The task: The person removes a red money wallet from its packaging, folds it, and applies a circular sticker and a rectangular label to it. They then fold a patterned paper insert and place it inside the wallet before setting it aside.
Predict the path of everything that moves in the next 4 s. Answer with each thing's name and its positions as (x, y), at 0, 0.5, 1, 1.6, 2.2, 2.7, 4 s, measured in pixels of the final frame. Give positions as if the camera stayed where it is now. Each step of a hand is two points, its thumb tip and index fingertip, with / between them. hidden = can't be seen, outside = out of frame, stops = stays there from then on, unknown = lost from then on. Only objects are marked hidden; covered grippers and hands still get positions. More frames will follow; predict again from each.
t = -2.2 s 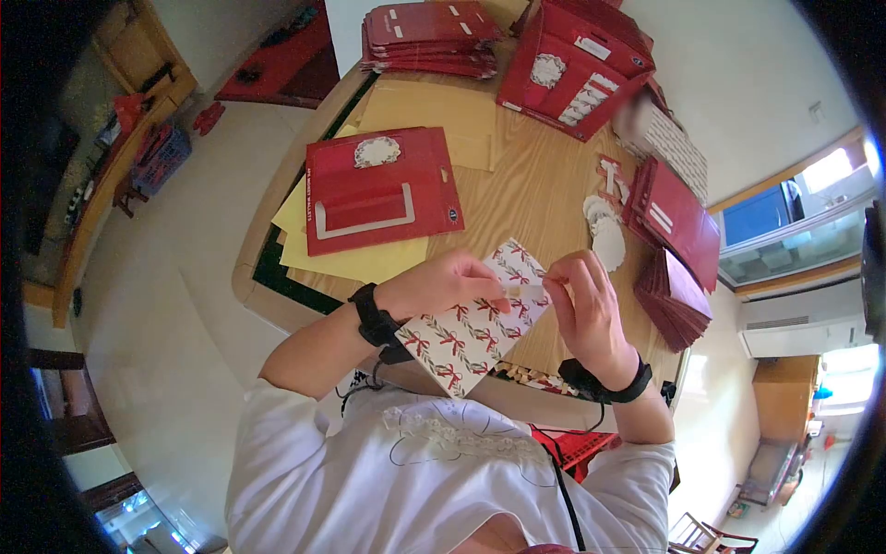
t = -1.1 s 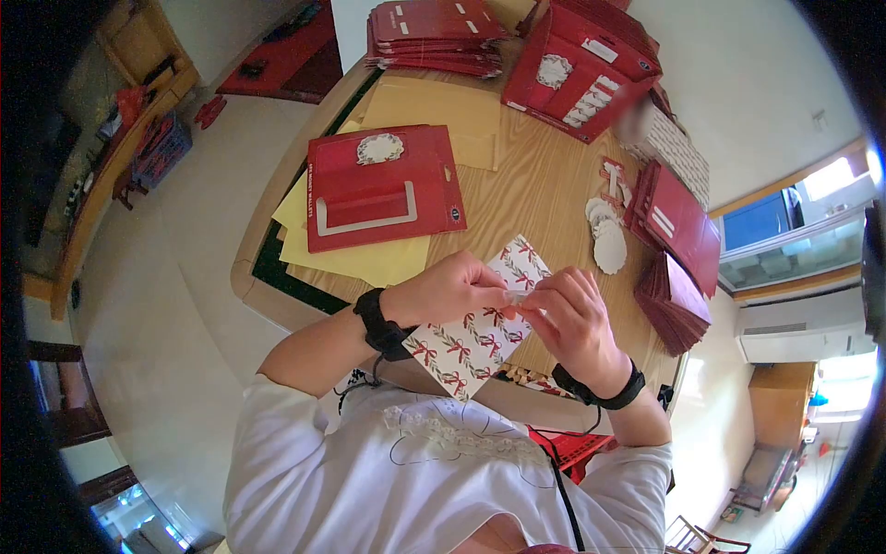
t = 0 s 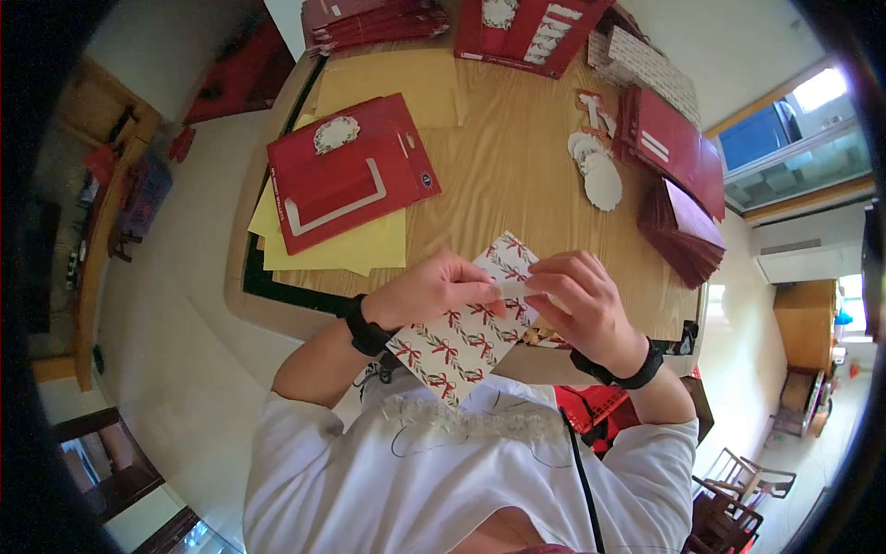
folded bow-patterned paper wallet: (469, 319) (481, 273) (481, 279) (484, 279) (485, 282) (486, 277) (502, 303)
red rectangular Merry Christmas label: (514, 288) (519, 266) (521, 264) (523, 261) (522, 271) (529, 254) (514, 273)
left hand: (496, 294)/(498, 311) (496, 266)/(496, 271) (494, 269)/(496, 273) (498, 275)/(497, 277) (509, 286)/(504, 282) (501, 268)/(504, 274) (500, 298)/(507, 276)
right hand: (534, 299)/(537, 284) (543, 277)/(543, 266) (535, 282)/(541, 254) (539, 276)/(544, 251) (543, 264)/(542, 257) (553, 254)/(552, 235) (534, 285)/(540, 268)

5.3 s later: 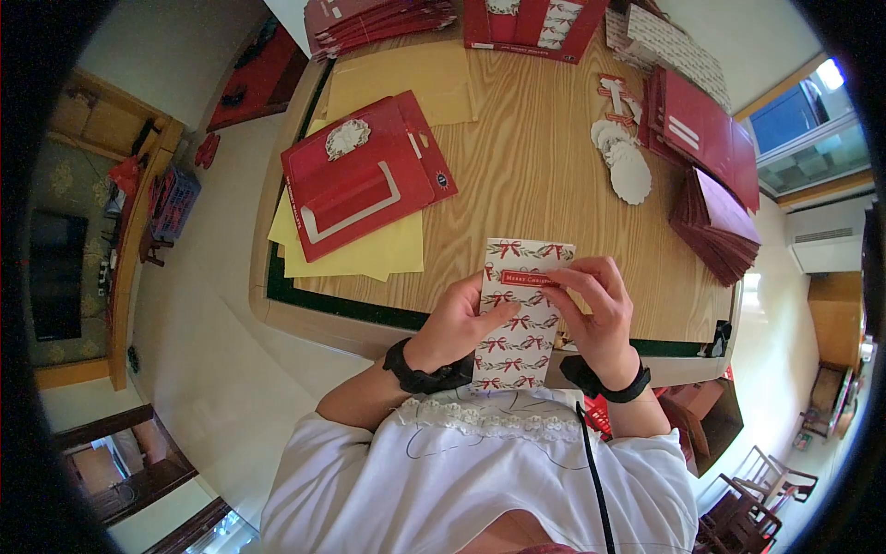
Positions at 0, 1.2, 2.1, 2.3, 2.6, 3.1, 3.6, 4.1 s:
folded bow-patterned paper wallet: (522, 313) (526, 315) (519, 197) (545, 125) (541, 90) (532, 91) stops
red rectangular Merry Christmas label: (529, 278) (534, 280) (504, 140) (537, 88) (539, 67) (536, 59) stops
left hand: (517, 307)/(526, 285) (520, 309)/(530, 289) (494, 142)/(502, 137) (506, 139)/(486, 125) (498, 184)/(489, 150) (460, 222)/(463, 183) (405, 229)/(414, 205) (413, 218)/(423, 199)
right hand: (550, 292)/(556, 275) (546, 281)/(545, 262) (572, 235)/(561, 229) (581, 155)/(572, 156) (565, 112)/(562, 117) (560, 113)/(568, 108) (661, 59)/(666, 58) (662, 49)/(663, 53)

